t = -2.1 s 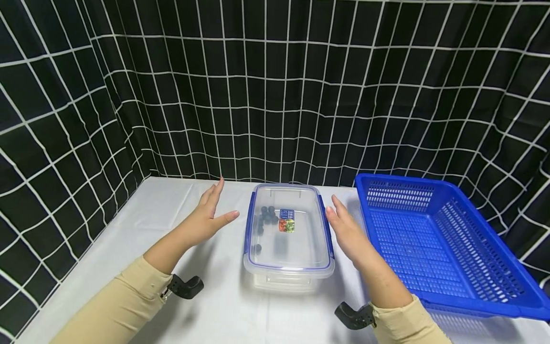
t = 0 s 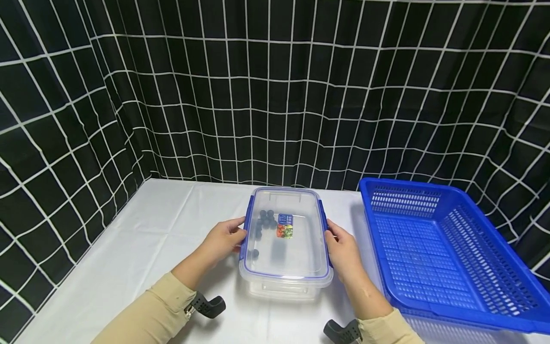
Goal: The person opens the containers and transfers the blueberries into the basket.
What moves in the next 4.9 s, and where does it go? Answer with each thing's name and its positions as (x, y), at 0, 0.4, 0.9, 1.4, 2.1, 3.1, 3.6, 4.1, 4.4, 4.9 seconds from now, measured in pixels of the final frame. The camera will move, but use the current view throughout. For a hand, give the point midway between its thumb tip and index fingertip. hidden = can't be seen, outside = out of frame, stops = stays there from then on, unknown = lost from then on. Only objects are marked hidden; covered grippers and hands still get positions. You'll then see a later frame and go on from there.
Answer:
left hand: (261, 220) (262, 220) (262, 220) (262, 219) (262, 218) (261, 225) (264, 235) (259, 229) (258, 222) (268, 231)
right hand: (333, 220) (334, 221) (335, 221) (336, 221) (339, 222) (340, 226) (337, 233) (345, 228) (340, 224) (332, 225)

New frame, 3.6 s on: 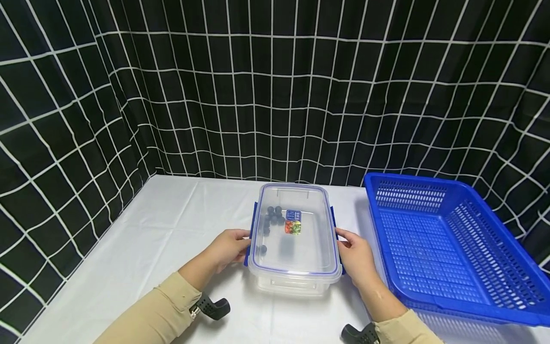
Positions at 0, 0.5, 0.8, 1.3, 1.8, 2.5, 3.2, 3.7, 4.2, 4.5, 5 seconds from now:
clear plastic lid with blue rim and label: (294, 228) (294, 228) (294, 228) (294, 228) (296, 228) (296, 229) (297, 227) (297, 226) (298, 223) (300, 222) (297, 217)
left hand: (268, 231) (263, 225) (262, 218) (272, 226) (275, 230) (275, 227) (275, 225) stops
right hand: (341, 229) (349, 224) (343, 220) (336, 221) (337, 222) (344, 220) (346, 219) (351, 219) (343, 222) (344, 220) (342, 216)

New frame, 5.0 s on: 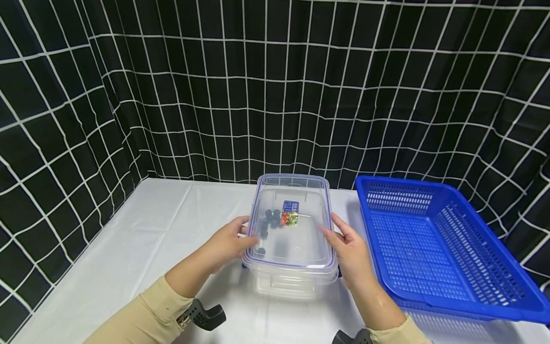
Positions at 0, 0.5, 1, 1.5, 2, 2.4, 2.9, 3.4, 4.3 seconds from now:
clear plastic lid with blue rim and label: (290, 219) (284, 210) (259, 202) (230, 199) (206, 202) (188, 209) (182, 223) (185, 233) (188, 240)
left hand: (270, 224) (262, 219) (241, 213) (213, 209) (191, 211) (176, 218) (170, 232) (173, 239) (176, 241)
right hand: (335, 218) (331, 211) (309, 203) (281, 203) (257, 209) (238, 215) (229, 227) (228, 236) (231, 246)

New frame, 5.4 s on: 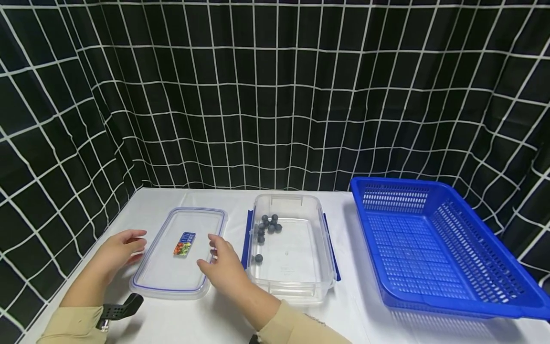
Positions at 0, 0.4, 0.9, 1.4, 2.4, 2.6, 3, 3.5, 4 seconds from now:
left hand: (171, 232) (183, 221) (206, 209) (229, 207) (267, 230) (268, 232) stops
right hand: (222, 240) (233, 221) (269, 192) (302, 186) (321, 200) (321, 200) (320, 198) (304, 196) (287, 199)

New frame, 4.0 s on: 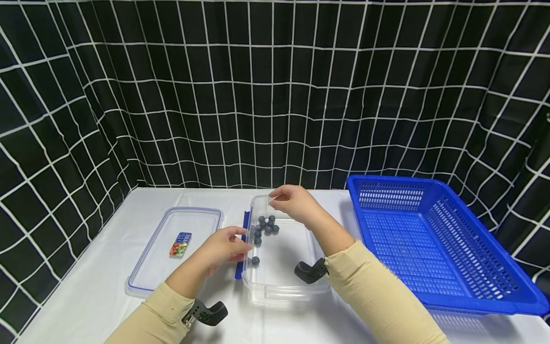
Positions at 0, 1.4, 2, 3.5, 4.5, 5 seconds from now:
dark blueberry: (255, 260) (255, 260) (255, 260) (256, 223) (292, 186) (337, 181)
right hand: (283, 198) (271, 238) (273, 248) (270, 221) (304, 186) (344, 182)

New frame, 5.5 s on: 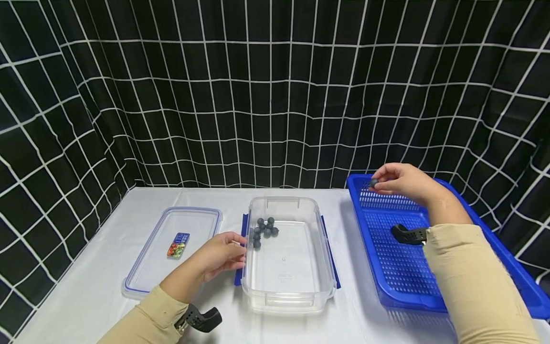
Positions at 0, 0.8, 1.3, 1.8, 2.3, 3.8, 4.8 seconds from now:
dark blueberry: (374, 183) (395, 196) (403, 201) (392, 224) stops
right hand: (377, 182) (396, 196) (403, 199) (407, 199) (403, 188) (296, 187) (275, 227)

